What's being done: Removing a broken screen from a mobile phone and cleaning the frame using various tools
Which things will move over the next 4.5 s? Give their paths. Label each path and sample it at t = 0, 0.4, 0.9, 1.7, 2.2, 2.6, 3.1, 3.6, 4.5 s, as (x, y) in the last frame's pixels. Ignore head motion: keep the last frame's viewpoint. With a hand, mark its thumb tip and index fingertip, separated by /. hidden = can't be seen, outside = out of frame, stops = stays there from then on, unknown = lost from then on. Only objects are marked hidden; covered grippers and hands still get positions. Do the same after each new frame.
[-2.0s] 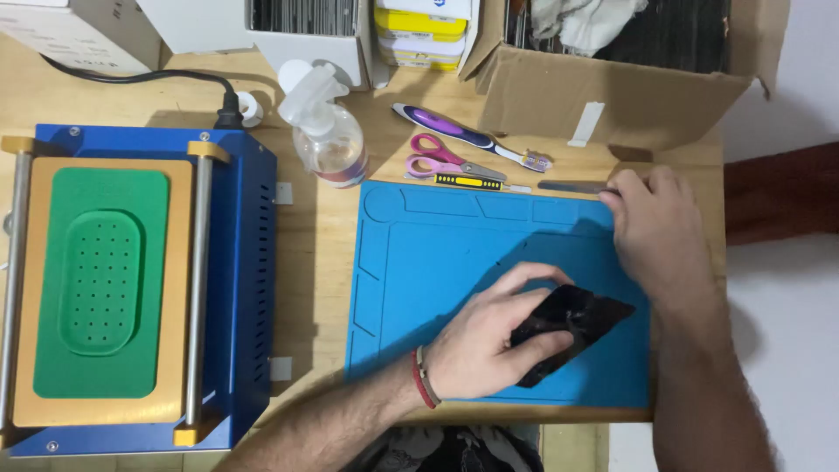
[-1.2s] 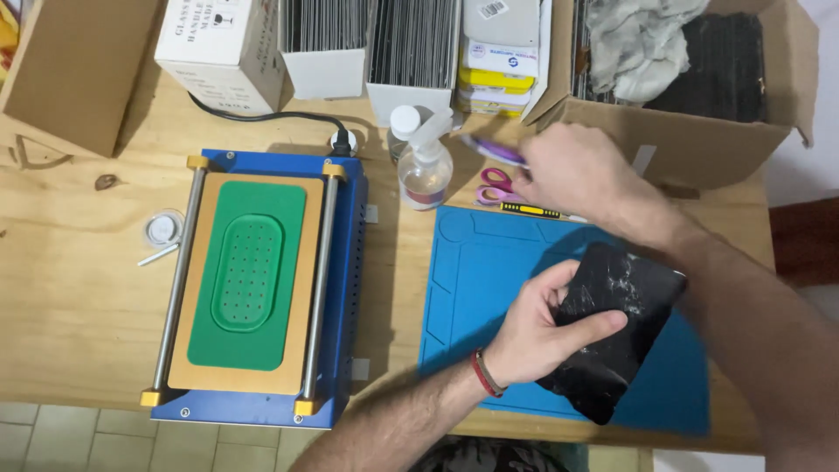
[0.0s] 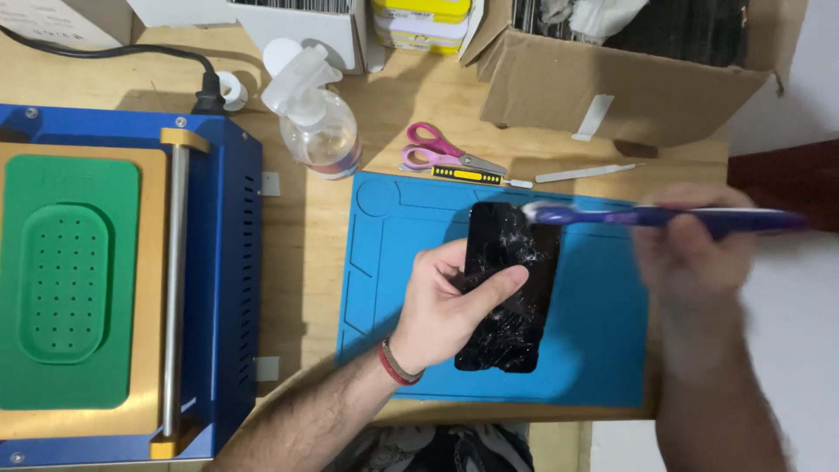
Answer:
cracked phone screen: (507, 287) (513, 288) (499, 257) hidden hidden (598, 203) (547, 215) (450, 200) (458, 208)
purple and white toothbrush: (658, 216) (642, 239) (749, 228) hidden hidden (681, 258) (737, 256) (617, 242) (668, 215)
left hand: (522, 272)/(490, 293) (525, 275)/(491, 294) (479, 239)/(489, 238) outside (109, 410)/(73, 403) unknown
right hand: (680, 221)/(681, 206) (648, 249)/(639, 235) (736, 209)/(727, 214) unknown

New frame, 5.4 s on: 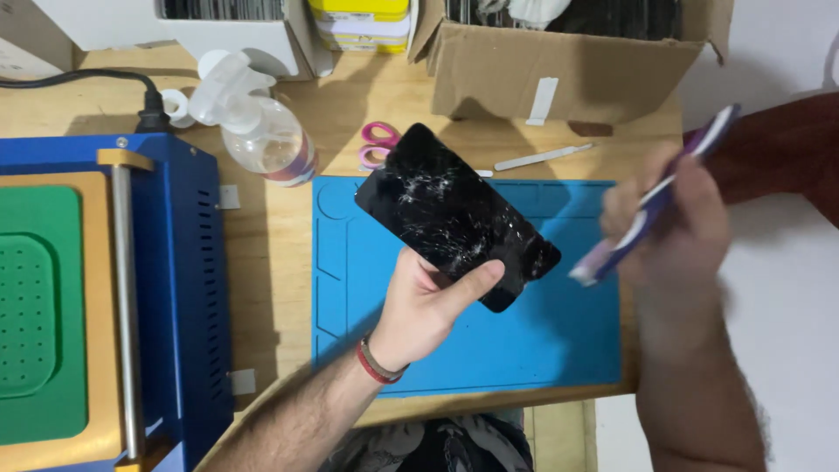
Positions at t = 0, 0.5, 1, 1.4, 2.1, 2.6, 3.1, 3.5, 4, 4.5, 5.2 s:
cracked phone screen: (456, 216) (459, 223) (467, 231) (388, 272) (425, 231) (445, 211) (456, 220) (472, 236) (473, 236) (435, 219) (488, 295)
purple and white toothbrush: (655, 201) (665, 190) (598, 206) (701, 181) (670, 180) (640, 155) (584, 193) (565, 195) (576, 198) (569, 199) (629, 172)
left hand: (499, 266)/(495, 290) (503, 272)/(478, 301) (511, 277)/(484, 308) (417, 299)/(391, 329) (474, 288)/(453, 318) (480, 264)/(433, 292) (487, 273)/(438, 298) (493, 285)/(438, 308) (493, 284)/(453, 313) (451, 264)/(439, 309) (496, 277)/(476, 290)
right hand: (685, 160)/(651, 186) (675, 155)/(651, 181) (610, 184)/(610, 193) (682, 171)/(661, 191) (660, 162)/(657, 180) (612, 163)/(614, 152) (578, 217)/(569, 204) (557, 230)/(554, 216) (565, 226)/(572, 200) (527, 253)/(552, 254) (628, 171)/(588, 192)

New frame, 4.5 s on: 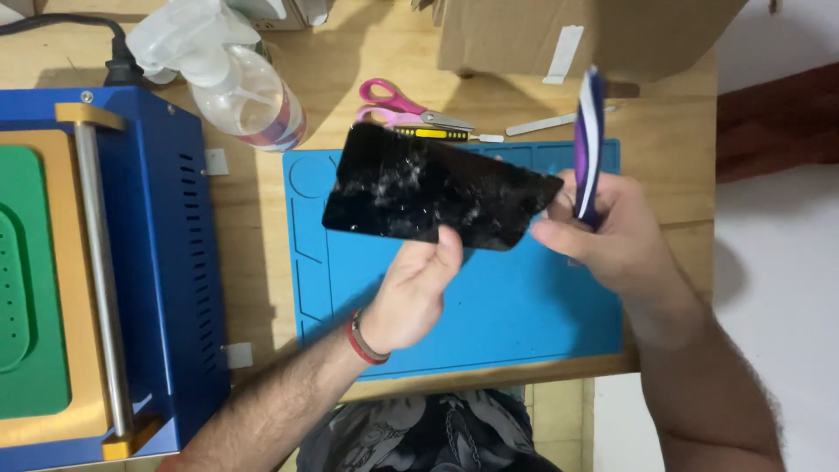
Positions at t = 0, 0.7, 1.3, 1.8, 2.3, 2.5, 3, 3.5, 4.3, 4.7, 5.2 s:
cracked phone screen: (438, 189) (493, 273) (469, 254) (461, 242) (467, 255) (467, 258) (475, 264) (483, 262) (492, 255) (490, 254) (494, 242)
purple and white toothbrush: (586, 168) (658, 138) (660, 131) (586, 190) (604, 157) (614, 152) (690, 140) (635, 233) (640, 239) (640, 234) (597, 280)
left hand: (454, 239)/(441, 286) (502, 253)/(480, 267) (462, 219)/(433, 254) (452, 208)/(419, 250) (459, 217)/(428, 255) (461, 222)/(425, 258) (469, 232)/(429, 266) (474, 243)/(444, 281) (483, 254)/(489, 266) (486, 254)/(499, 249) (489, 255)/(502, 231)
right hand: (537, 227)/(565, 229) (655, 135)/(609, 160) (640, 138)/(627, 146) (538, 216)/(539, 215) (589, 174)/(570, 186) (603, 173)/(581, 186) (675, 148)/(658, 152) (538, 234)/(548, 238) (539, 229)/(555, 233) (543, 228)/(557, 231) (535, 228)/(548, 229)

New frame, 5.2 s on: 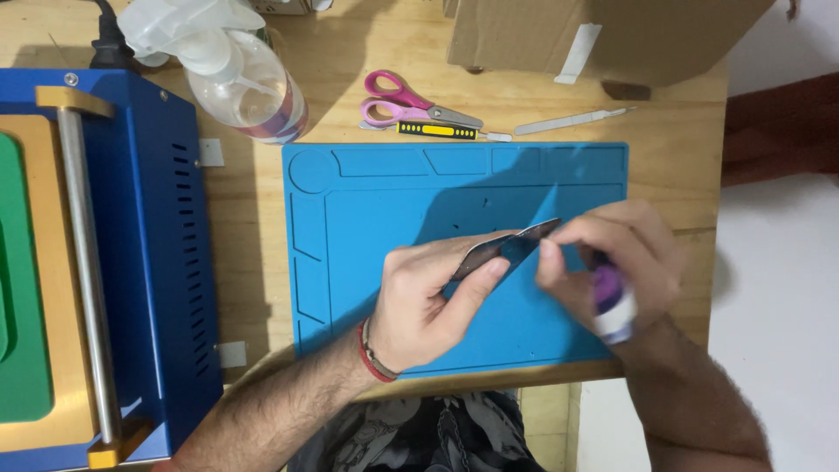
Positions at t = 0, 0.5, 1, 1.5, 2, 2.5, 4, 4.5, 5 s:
cracked phone screen: (505, 252) (481, 272) (494, 275) (497, 261) (483, 269) (469, 259) (424, 264) (490, 298) (493, 304)
purple and white toothbrush: (608, 294) (623, 203) (651, 213) (640, 218) (642, 202) (659, 189) (563, 166) (562, 175) (562, 175)
metal scalpel: (573, 119) (573, 119) (573, 119) (573, 119) (573, 119) (573, 119) (573, 119) (571, 121) (658, 156)
left hand: (500, 265)/(513, 240) (471, 243)/(451, 276) (489, 249)/(444, 285) (498, 260)/(501, 271) (479, 242)/(438, 278) (459, 216)/(439, 254) (372, 200)/(494, 177) (484, 266)/(557, 230) (495, 269)/(551, 251)
right hand: (546, 237)/(559, 238) (554, 213)/(566, 218) (571, 229)/(565, 228) (557, 226)/(566, 239) (585, 217)/(592, 227) (702, 171)/(630, 205) (560, 170)/(564, 153) (588, 115)/(587, 116) (668, 144)/(688, 126)

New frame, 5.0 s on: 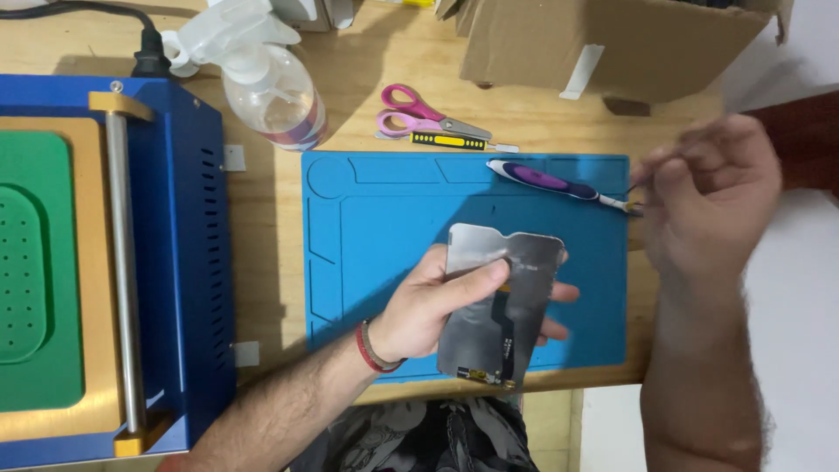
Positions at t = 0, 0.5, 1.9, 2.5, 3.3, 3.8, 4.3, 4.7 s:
cracked phone screen: (501, 305) (490, 292) (478, 283) (482, 277) (479, 274) (476, 270) stops
metal scalpel: (655, 168) (657, 153) (616, 208) (662, 231) (656, 229) (650, 231) stops
left hand: (504, 271)/(556, 256) (507, 273)/(538, 254) (506, 255)/(477, 223) (505, 263)/(467, 238) (501, 257)/(461, 239) (501, 253)/(459, 236) stops
right hand: (664, 157)/(682, 141) (638, 177)/(629, 172) (552, 246)/(575, 232) (560, 243)/(591, 245) (551, 250)/(588, 242) (556, 248)/(596, 242) (550, 246)/(588, 242) (548, 246)/(587, 244)

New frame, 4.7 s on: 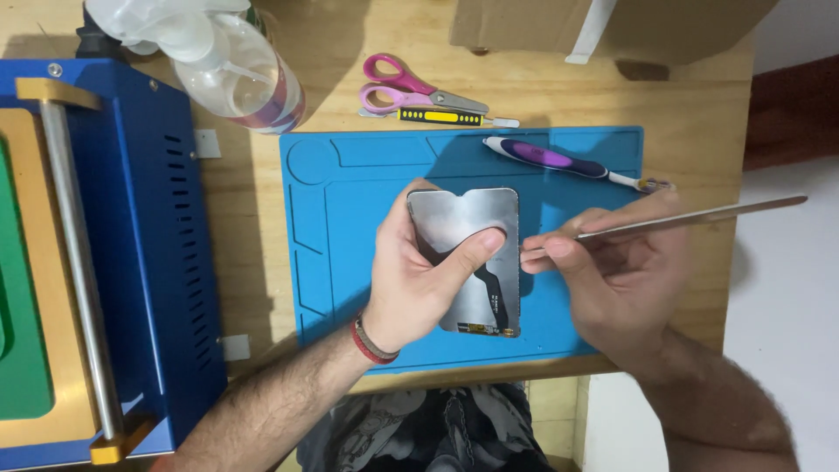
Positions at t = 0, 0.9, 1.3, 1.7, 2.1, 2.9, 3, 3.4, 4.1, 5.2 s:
cracked phone screen: (469, 260) (468, 256) (463, 252) (473, 265) (463, 254) (445, 234) (451, 240) (437, 228) (452, 246) (429, 230)
metal scalpel: (662, 223) (657, 222) (641, 210) (667, 231) (645, 219) (613, 214) (621, 215) (608, 215) (638, 222) (636, 232)
left hand: (498, 238)/(452, 220) (488, 230)/(456, 204) (485, 222)/(449, 198) (493, 231)/(473, 198) (484, 224)/(452, 196) (456, 193)/(426, 178) (463, 198)/(434, 179) (446, 187)/(416, 170) (466, 221)/(432, 192) (441, 206)/(399, 172)
right hand: (552, 233)/(596, 231) (544, 232)/(576, 229) (536, 239)/(579, 225) (548, 239)/(591, 233) (533, 243)/(572, 233) (516, 246)/(558, 238) (520, 241)/(562, 234) (514, 254)/(550, 244) (538, 259)/(575, 241) (526, 270)/(562, 251)

